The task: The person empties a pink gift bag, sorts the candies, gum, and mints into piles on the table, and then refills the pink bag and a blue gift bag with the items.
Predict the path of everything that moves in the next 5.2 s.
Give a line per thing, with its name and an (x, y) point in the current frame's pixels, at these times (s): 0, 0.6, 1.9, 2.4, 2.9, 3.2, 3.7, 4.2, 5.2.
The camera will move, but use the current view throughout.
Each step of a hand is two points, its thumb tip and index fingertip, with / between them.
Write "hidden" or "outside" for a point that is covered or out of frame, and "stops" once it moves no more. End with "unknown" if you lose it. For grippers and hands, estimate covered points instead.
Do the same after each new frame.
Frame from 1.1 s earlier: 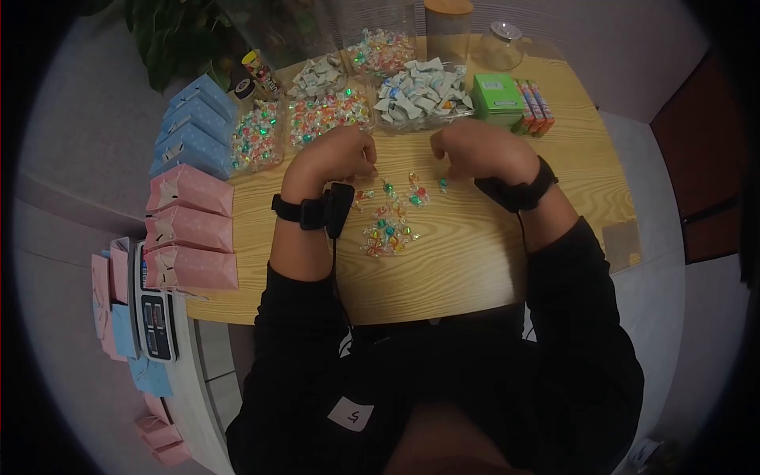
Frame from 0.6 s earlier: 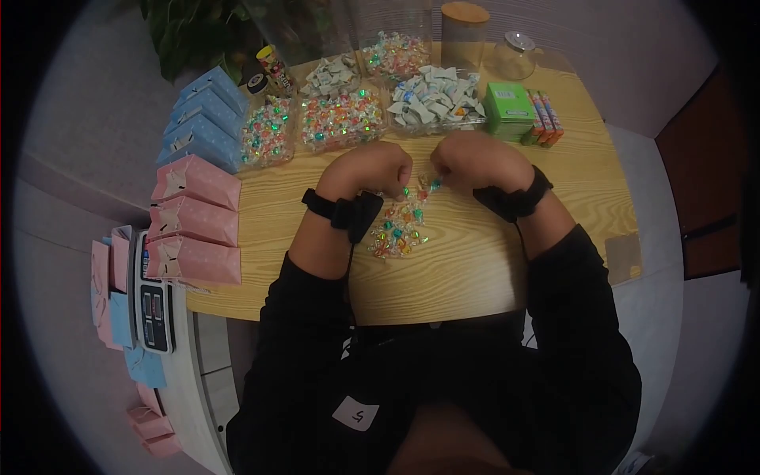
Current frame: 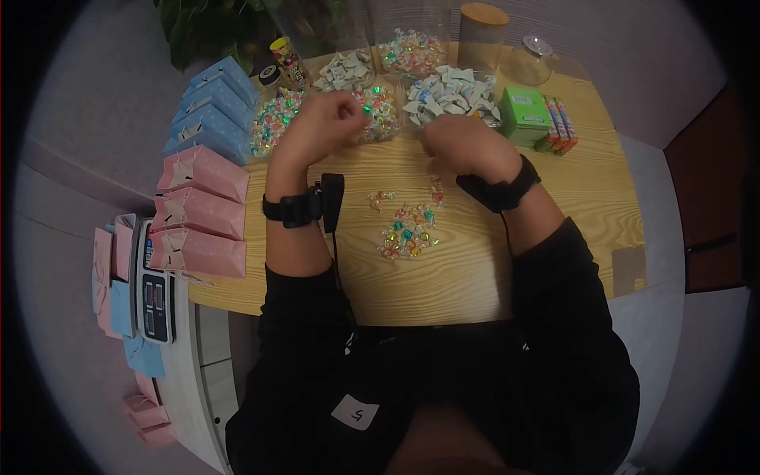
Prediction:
pink wrapped candy: (437, 197) (437, 197) hidden (365, 143) hidden hidden hidden hidden hidden
pale yellow wrapped candy: (389, 196) (389, 196) (375, 171) hidden hidden hidden hidden hidden hidden
green wrapped candy: (429, 216) (429, 216) (429, 216) (429, 216) (429, 216) (429, 216) (419, 211) (411, 206) (352, 123)
green wrapped candy: (398, 226) (398, 226) (398, 226) (398, 226) (398, 226) (398, 226) (391, 235) (394, 205) (375, 203)
green wrapped candy: (407, 234) (407, 234) (407, 234) (407, 234) (407, 234) (407, 234) (407, 234) (403, 209) (386, 203)
left hand: (366, 122)/(354, 123) (377, 195)/(372, 182) (375, 182)/(366, 174) (333, 128)/(321, 113) (379, 203)/(371, 197) (388, 221)/(380, 207) (391, 250)/(390, 226) (388, 221)/(391, 201) (329, 115)/(322, 103)
right hand: (439, 160)/(442, 151) (398, 140)/(396, 129) (414, 208)/(408, 194) (382, 157)/(379, 144) (409, 213)/(414, 195) (381, 133)/(381, 118) (446, 261)/(432, 219) (419, 217)/(406, 197) (373, 121)/(365, 114)

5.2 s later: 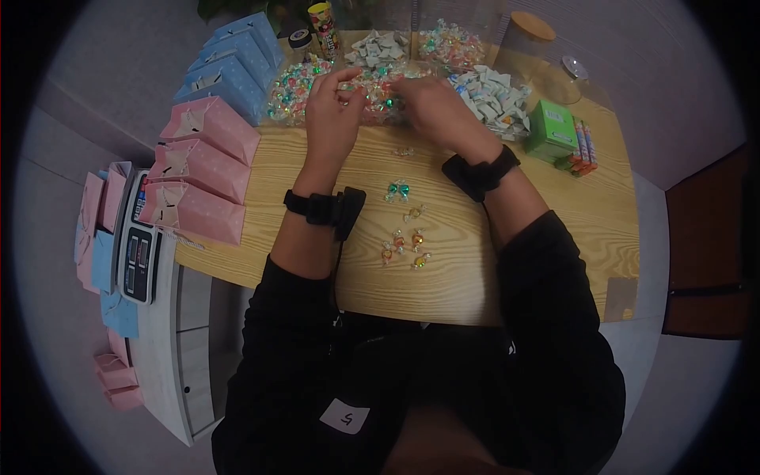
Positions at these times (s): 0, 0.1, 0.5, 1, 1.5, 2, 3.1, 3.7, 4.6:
green wrapped candy: (393, 189) (393, 189) (385, 169) (374, 143) hidden hidden hidden hidden hidden
green wrapped candy: (404, 190) (404, 190) (404, 190) (404, 190) (401, 213) (407, 197) hidden hidden hidden
orange wrapped candy: (417, 239) (417, 239) (417, 239) (417, 239) (417, 239) (417, 239) (420, 219) hidden hidden
left hand: (363, 89)/(357, 75) (367, 97)/(365, 88) (391, 200)/(388, 177) (376, 152)/(376, 144) (362, 107)/(355, 95) (381, 167)/(371, 162) (356, 94)/(350, 86) (386, 170)/(375, 160) (428, 220)/(431, 205)
right hand: (407, 105)/(400, 96) (410, 102)/(402, 93) (406, 157)/(400, 149) (418, 180)/(409, 178) (413, 202)/(396, 202) (418, 198)/(404, 187) (424, 213)/(423, 203) (415, 251)/(391, 241) (425, 122)/(428, 114)

